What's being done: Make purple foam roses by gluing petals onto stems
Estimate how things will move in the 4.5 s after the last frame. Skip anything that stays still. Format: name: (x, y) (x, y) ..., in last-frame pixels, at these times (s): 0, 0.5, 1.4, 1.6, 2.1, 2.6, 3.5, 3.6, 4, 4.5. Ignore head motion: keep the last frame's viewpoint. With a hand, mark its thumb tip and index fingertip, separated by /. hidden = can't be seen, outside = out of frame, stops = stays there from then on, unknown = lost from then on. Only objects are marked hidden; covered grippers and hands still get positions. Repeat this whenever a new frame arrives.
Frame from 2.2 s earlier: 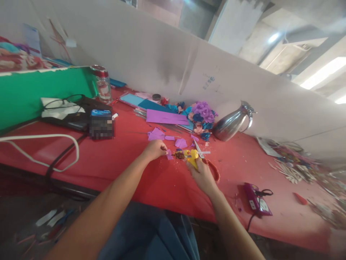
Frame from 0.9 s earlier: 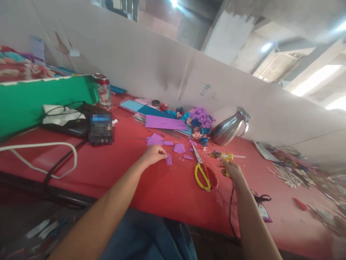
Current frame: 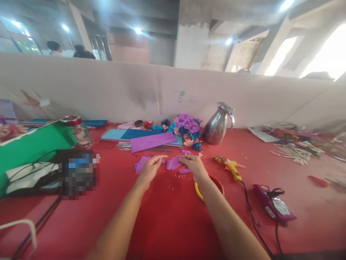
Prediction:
left hand: (164, 157)/(167, 157) (173, 166)/(172, 163) (171, 166)/(170, 167) (171, 166)/(169, 167) (172, 166)/(169, 169) stops
right hand: (179, 159)/(176, 160) (179, 156)/(177, 158) (177, 158)/(176, 160) (177, 159)/(176, 160) (176, 160)/(175, 161) (176, 160)/(175, 161) (174, 161)/(173, 162) (173, 161)/(173, 163) (174, 163)/(174, 165) (174, 164)/(173, 166)

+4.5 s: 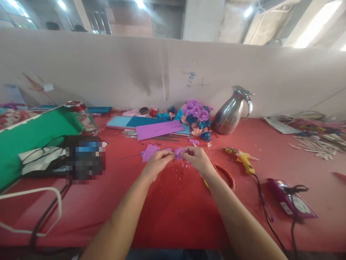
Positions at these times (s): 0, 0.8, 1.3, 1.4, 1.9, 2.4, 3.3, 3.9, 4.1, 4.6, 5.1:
left hand: (176, 155)/(176, 160) (178, 157)/(177, 159) (177, 158)/(177, 159) (177, 158)/(176, 159) (177, 158)/(175, 159) (177, 159)/(174, 160) (176, 159)/(175, 160) (176, 161)/(174, 161) stops
right hand: (181, 154)/(180, 156) (182, 154)/(180, 154) (180, 154)/(181, 155) (179, 154)/(180, 156) (179, 156)/(178, 158) (180, 157)/(178, 157) (179, 157)/(177, 158) (179, 159)/(179, 163) stops

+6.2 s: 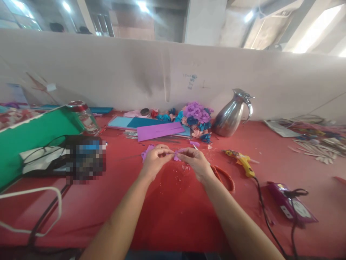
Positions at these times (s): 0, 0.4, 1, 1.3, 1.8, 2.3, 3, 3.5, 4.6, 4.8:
thin purple foam stem piece: (176, 155) (177, 155) (181, 153) (181, 152) (178, 151) (179, 150) (169, 148) stops
left hand: (174, 154)/(174, 154) (176, 154)/(176, 154) (180, 157)/(181, 159) (181, 161)/(180, 161) (183, 161)/(180, 161) (181, 160)/(179, 159) (173, 152)/(172, 151) (174, 153)/(169, 155) stops
right hand: (177, 155)/(178, 154) (179, 153)/(179, 156) (183, 151)/(184, 154) (180, 152)/(180, 154) (177, 153)/(176, 156) (178, 153)/(176, 156) (174, 160)/(173, 158) (174, 161)/(171, 160) (174, 162)/(169, 163) (174, 162)/(169, 163)

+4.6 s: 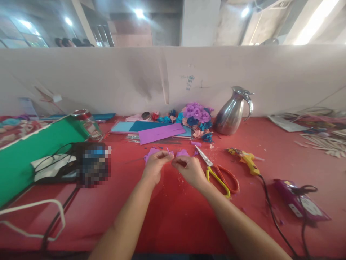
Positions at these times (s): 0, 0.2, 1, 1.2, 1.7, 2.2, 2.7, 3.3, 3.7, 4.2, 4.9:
thin purple foam stem piece: (169, 152) (170, 151) (174, 149) (172, 149) (158, 142) (163, 144) (162, 146) (166, 150) (161, 147) (162, 147) (164, 151)
small purple foam strip: hidden hidden hidden hidden hidden hidden (193, 163) (179, 160) (177, 158) (180, 157) (174, 158)
left hand: (175, 156)/(171, 158) (175, 155)/(172, 156) (177, 157)/(178, 155) (176, 156)/(175, 155) (168, 149)/(165, 151) (168, 150)/(166, 152) (170, 154)/(169, 155) (179, 159)/(177, 160) (175, 156)/(172, 157) (176, 159)/(174, 157) (179, 159)/(177, 159)
right hand: (175, 164)/(171, 165) (175, 164)/(170, 164) (175, 161)/(173, 164) (174, 163)/(172, 166) (183, 158)/(180, 159) (185, 158)/(182, 157) (194, 162)/(192, 161) (178, 166)/(179, 161) (182, 159)/(181, 155) (183, 154)/(184, 153) (174, 163)/(176, 156)

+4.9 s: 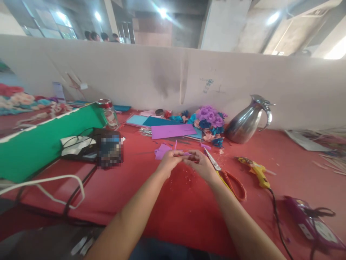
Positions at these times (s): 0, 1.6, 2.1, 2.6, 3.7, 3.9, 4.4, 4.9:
yellow hot glue gun: (257, 170) (254, 167) (252, 163) (221, 179) (201, 177) (202, 177) (203, 176) (200, 178)
thin purple foam stem piece: (176, 147) (165, 159) (170, 165) stops
small purple foam strip: (185, 155) (178, 165) (179, 174) (180, 173) stops
left hand: (190, 157)/(187, 157) (176, 164)/(175, 164) (178, 171)/(179, 171) stops
right hand: (185, 160)/(187, 154) (255, 170)/(256, 172) (242, 173)/(242, 166) (218, 183)/(213, 185) (197, 182)/(204, 192) (197, 182)/(206, 192) (199, 180)/(209, 193) (196, 184)/(207, 196)

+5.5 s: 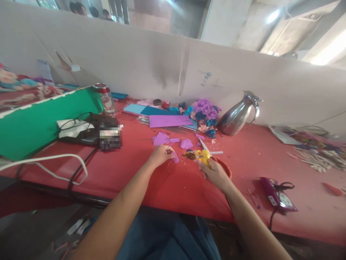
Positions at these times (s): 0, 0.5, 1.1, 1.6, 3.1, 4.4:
yellow hot glue gun: (201, 157) (245, 154) (243, 157) stops
thin purple foam stem piece: (169, 151) (174, 148) (185, 143) (179, 130) (186, 138) (185, 139)
small purple foam strip: (176, 158) (180, 156) (188, 148) (180, 136) (193, 138) (192, 139)
left hand: (175, 156)/(174, 156) (179, 156)/(179, 151) (187, 151)/(187, 146) (179, 135)/(183, 139) (191, 143)/(186, 143) (190, 144)/(187, 143)
right hand: (198, 160)/(202, 170) (239, 153)/(240, 159) (189, 149)/(184, 150) (195, 140)/(193, 143) (198, 133)/(195, 136) (197, 134)/(194, 137)

